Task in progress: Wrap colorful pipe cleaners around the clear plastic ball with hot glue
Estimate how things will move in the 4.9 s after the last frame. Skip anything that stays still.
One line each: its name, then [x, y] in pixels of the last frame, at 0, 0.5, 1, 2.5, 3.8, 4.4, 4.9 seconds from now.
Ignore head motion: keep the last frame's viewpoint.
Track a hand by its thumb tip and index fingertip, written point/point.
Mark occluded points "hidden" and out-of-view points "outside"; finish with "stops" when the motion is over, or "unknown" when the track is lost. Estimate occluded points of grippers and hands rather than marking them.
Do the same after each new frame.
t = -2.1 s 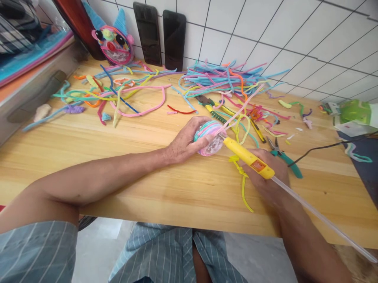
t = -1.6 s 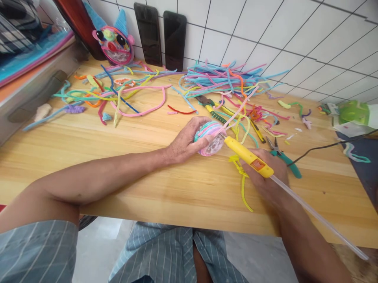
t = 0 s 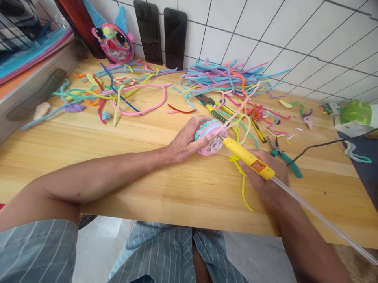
yellow hot glue gun: [249, 159] [251, 158] [252, 159] [326, 155] [321, 156] stops
left hand: [213, 137]/[213, 121] [213, 137]/[213, 122] [213, 137]/[213, 122] [214, 144]/[216, 126] stops
right hand: [242, 161]/[241, 156] [242, 161]/[239, 155] [242, 160]/[241, 155] [311, 155]/[319, 165] [225, 152]/[219, 137] stops

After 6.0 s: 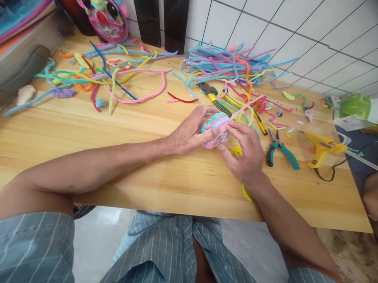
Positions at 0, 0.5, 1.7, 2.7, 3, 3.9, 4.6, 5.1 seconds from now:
left hand: [219, 133]/[221, 114] [215, 148]/[223, 112] [217, 135]/[223, 113] [221, 139]/[221, 114] [221, 136]/[221, 116] [223, 138]/[215, 117] [218, 136]/[211, 116] [216, 137]/[210, 115]
right hand: [219, 145]/[224, 125] [217, 144]/[226, 124] [220, 139]/[224, 128] [213, 142]/[223, 131] [212, 141]/[223, 130] [217, 143]/[224, 129] [227, 138]/[225, 122] [228, 135]/[224, 129]

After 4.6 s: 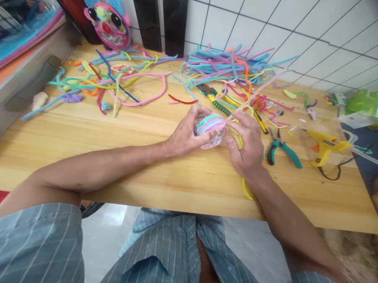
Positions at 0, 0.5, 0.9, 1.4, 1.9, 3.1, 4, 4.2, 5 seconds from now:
left hand: [217, 135]/[210, 116] [215, 135]/[209, 115] [216, 134]/[208, 114] [220, 127]/[213, 116] [219, 124]/[209, 114] [216, 126]/[214, 112] [217, 123]/[212, 110] [216, 122]/[212, 110] [219, 124]/[209, 113]
right hand: [226, 137]/[224, 121] [227, 133]/[223, 128] [227, 135]/[220, 129] [225, 136]/[218, 130] [224, 138]/[217, 126] [230, 131]/[221, 127] [207, 141]/[221, 121] [208, 142]/[221, 120] [210, 145]/[220, 122]

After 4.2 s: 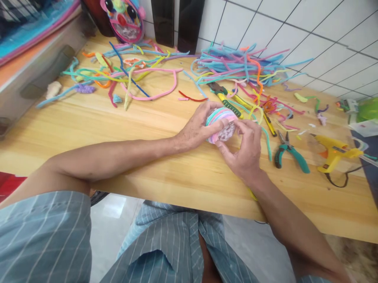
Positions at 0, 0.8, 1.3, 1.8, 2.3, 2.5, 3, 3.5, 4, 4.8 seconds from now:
left hand: [229, 121]/[223, 109] [232, 123]/[220, 112] [230, 125]/[219, 115] [231, 125]/[219, 114] [225, 125]/[224, 111] [227, 128]/[225, 112] [224, 128]/[223, 111] [222, 131]/[223, 111] stops
right hand: [216, 141]/[233, 119] [218, 144]/[232, 122] [218, 143]/[230, 122] [218, 143]/[230, 122] [224, 141]/[234, 120] [223, 142]/[233, 119] [224, 141]/[235, 118] [224, 141]/[234, 118] [236, 135]/[232, 122] [241, 133]/[233, 125]

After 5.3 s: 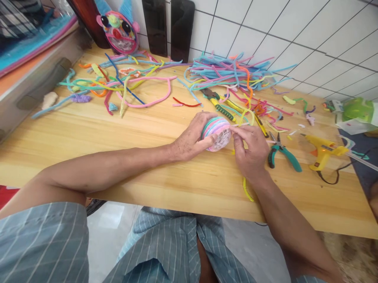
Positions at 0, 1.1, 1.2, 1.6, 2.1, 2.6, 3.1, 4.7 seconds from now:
left hand: [218, 138]/[220, 119] [220, 146]/[225, 122] [221, 145]/[226, 123] [222, 145]/[224, 122] [220, 145]/[224, 122] [220, 145]/[222, 120] [220, 145]/[218, 118] [214, 134]/[212, 115]
right hand: [235, 135]/[227, 127] [235, 137]/[229, 131] [236, 138]/[231, 132] [238, 139]/[235, 134] [234, 136]/[228, 131] [233, 138]/[228, 132] [218, 147]/[227, 128] [319, 152]/[338, 167]

